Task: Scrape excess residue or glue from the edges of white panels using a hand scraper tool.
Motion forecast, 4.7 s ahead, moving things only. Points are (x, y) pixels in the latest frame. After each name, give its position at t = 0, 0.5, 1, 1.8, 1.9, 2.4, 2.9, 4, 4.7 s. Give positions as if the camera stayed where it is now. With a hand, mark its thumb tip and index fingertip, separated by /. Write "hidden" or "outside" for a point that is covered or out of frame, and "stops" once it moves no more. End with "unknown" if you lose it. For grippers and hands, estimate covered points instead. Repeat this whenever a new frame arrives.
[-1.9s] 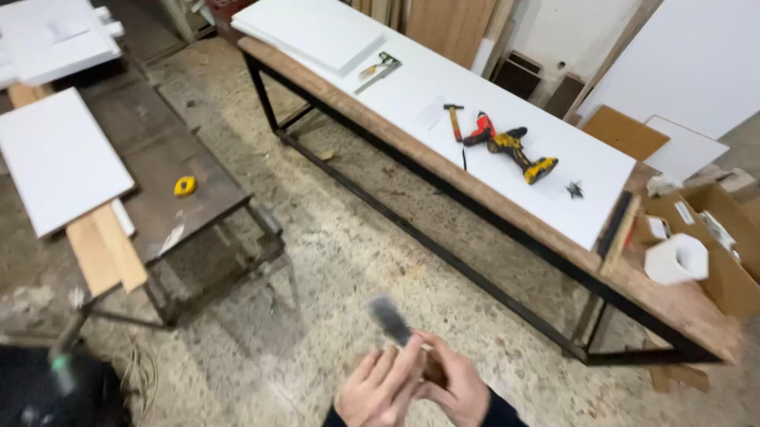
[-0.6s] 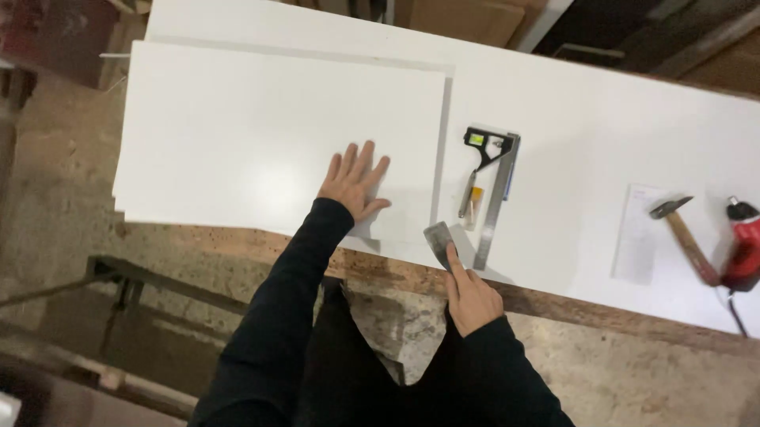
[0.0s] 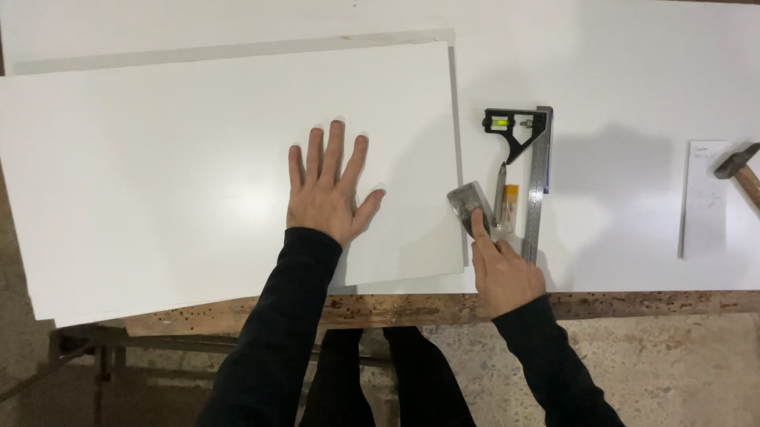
metal hand scraper: (475, 216) (484, 212) (485, 200) (483, 143) (487, 122) (482, 108) (476, 133) (470, 115) (459, 116)
white rectangular panel: (232, 178) (232, 178) (232, 178) (232, 178) (232, 178) (253, 178) (213, 163) stops
left hand: (380, 192)/(360, 138) (390, 196)/(379, 139) (392, 196)/(381, 139) (389, 198)/(380, 140) (389, 198)/(381, 141) (381, 202)/(375, 145) (329, 208)/(301, 153) (338, 146)/(288, 116) (337, 146)/(287, 115)
right hand: (474, 249)/(480, 209) (479, 248)/(490, 206) (482, 238)/(498, 197) (481, 175)/(492, 136) (481, 160)/(493, 123) (450, 141)/(476, 138) (490, 167)/(476, 119) (518, 131)/(477, 108) (514, 126)/(467, 106)

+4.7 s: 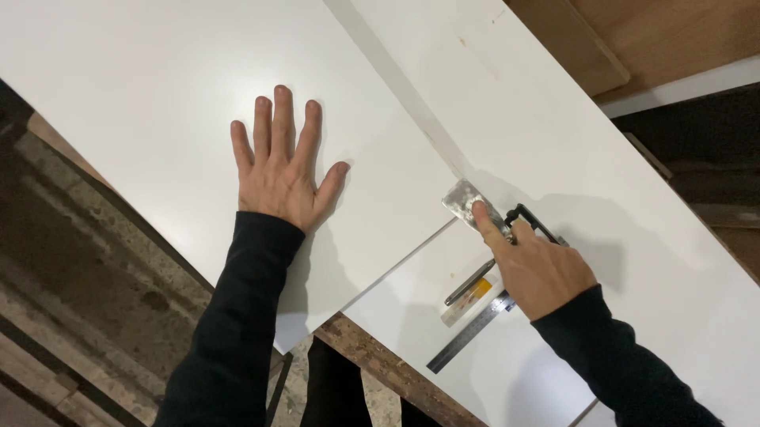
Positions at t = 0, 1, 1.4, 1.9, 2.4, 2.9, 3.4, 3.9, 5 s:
metal hand scraper: (474, 209) (449, 187) (465, 184) (445, 179) (421, 159) (405, 149) (420, 122) (411, 128) (381, 78)
left hand: (342, 165)/(310, 102) (337, 167)/(304, 105) (338, 166)/(305, 103) (336, 163)/(300, 102) (341, 164)/(307, 102) (343, 167)/(312, 104) (300, 144)/(259, 83) (297, 144)/(254, 85) (295, 149)/(255, 87)
right hand: (515, 253)/(487, 206) (495, 222)/(457, 181) (499, 223)/(470, 178) (483, 211)/(450, 173) (455, 193)/(427, 153) (444, 187)/(414, 143) (454, 162)/(428, 117) (436, 167)/(417, 120) (417, 121)/(389, 69)

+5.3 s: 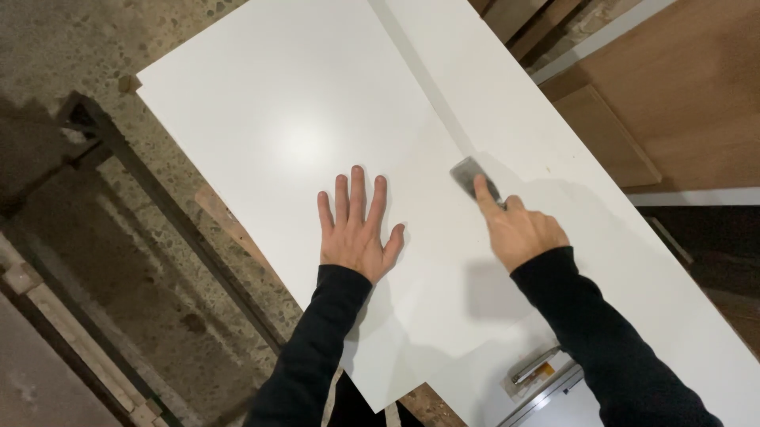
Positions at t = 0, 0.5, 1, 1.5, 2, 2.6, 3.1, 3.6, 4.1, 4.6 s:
metal hand scraper: (476, 181) (464, 175) (471, 154) (455, 163) (444, 131) (469, 149) (473, 161) (439, 140) (458, 120) (429, 122)
left hand: (398, 227)/(378, 177) (398, 228)/(377, 178) (401, 228)/(381, 178) (400, 230)/(379, 179) (402, 232)/(384, 181) (379, 202)/(359, 160) (379, 198)/(360, 149) stops
right hand: (498, 219)/(482, 177) (491, 214)/(473, 170) (495, 189)/(478, 147) (487, 198)/(464, 155) (472, 166)/(453, 125) (487, 182)/(477, 145) (501, 194)/(480, 153) (472, 177)/(448, 134) (484, 153)/(468, 113) (464, 157)/(439, 115)

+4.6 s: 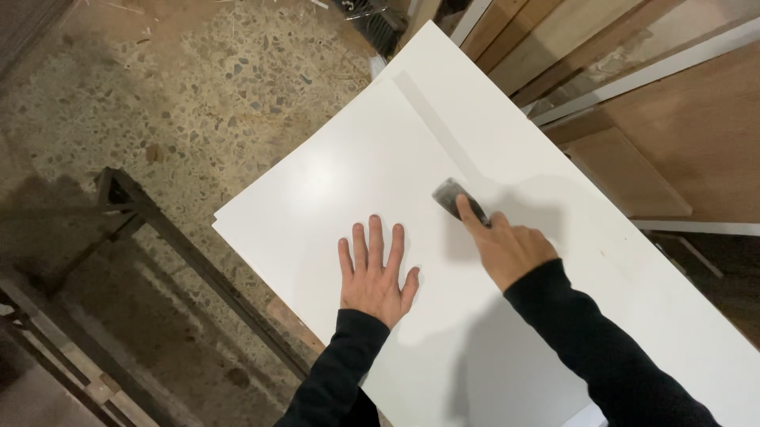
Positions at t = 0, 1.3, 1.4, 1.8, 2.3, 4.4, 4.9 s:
metal hand scraper: (458, 202) (447, 179) (455, 152) (416, 121) (435, 125) hidden hidden
white rectangular panel: (386, 261) (386, 261) (386, 261) (386, 261) (386, 261) (445, 265) (460, 274)
left hand: (414, 269)/(396, 226) (413, 268)/(396, 224) (415, 269)/(398, 225) (416, 270)/(399, 227) (415, 271)/(400, 226) (500, 248)/(481, 206) (568, 330)/(564, 284)
right hand: (493, 235)/(468, 194) (482, 210)/(457, 172) (478, 184)/(462, 146) (442, 153)/(426, 115) (458, 154)/(440, 121) unknown

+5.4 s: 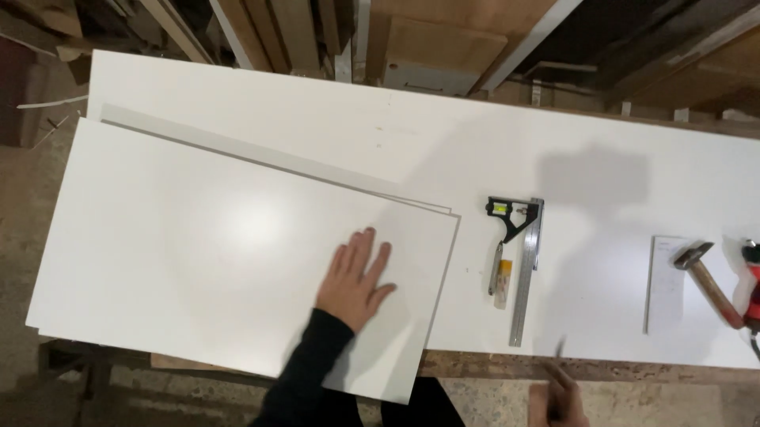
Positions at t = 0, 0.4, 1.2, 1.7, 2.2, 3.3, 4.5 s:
metal hand scraper: (557, 370) (501, 272) (477, 216) (469, 203) (451, 214) (435, 207) (433, 202)
white rectangular panel: (243, 259) (220, 249) (218, 219) stops
left hand: (393, 284)/(383, 243) (412, 239)/(387, 191) (367, 227)/(337, 198) (367, 224)/(336, 198) (365, 226)/(334, 199) stops
right hand: (543, 384)/(554, 367) (495, 292)/(514, 260) (518, 240)/(482, 212) (518, 230)/(472, 199) (501, 232)/(455, 208) (483, 222)/(437, 201) (475, 213)/(431, 198)

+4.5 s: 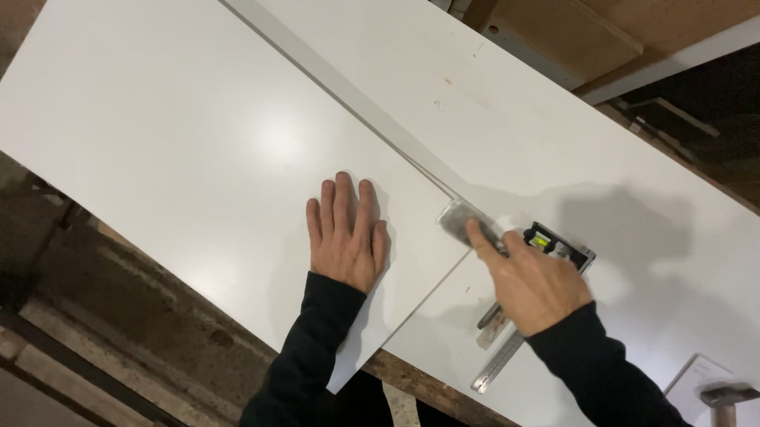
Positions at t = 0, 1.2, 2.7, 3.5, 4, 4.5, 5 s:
metal hand scraper: (470, 227) (426, 162) (365, 153) (329, 121) (320, 92) (291, 88) (243, 84)
left hand: (378, 222)/(361, 180) (300, 187)/(267, 152) (296, 191)/(259, 148) (295, 197)/(257, 154) (291, 200)/(252, 157) (291, 204)/(250, 162) (266, 192)/(240, 159)
right hand: (512, 260)/(470, 221) (450, 193)/(433, 155) (403, 184)/(372, 146) (362, 152)/(337, 115) (339, 122)/(329, 84) (318, 117)/(298, 84) (277, 115)/(251, 76)

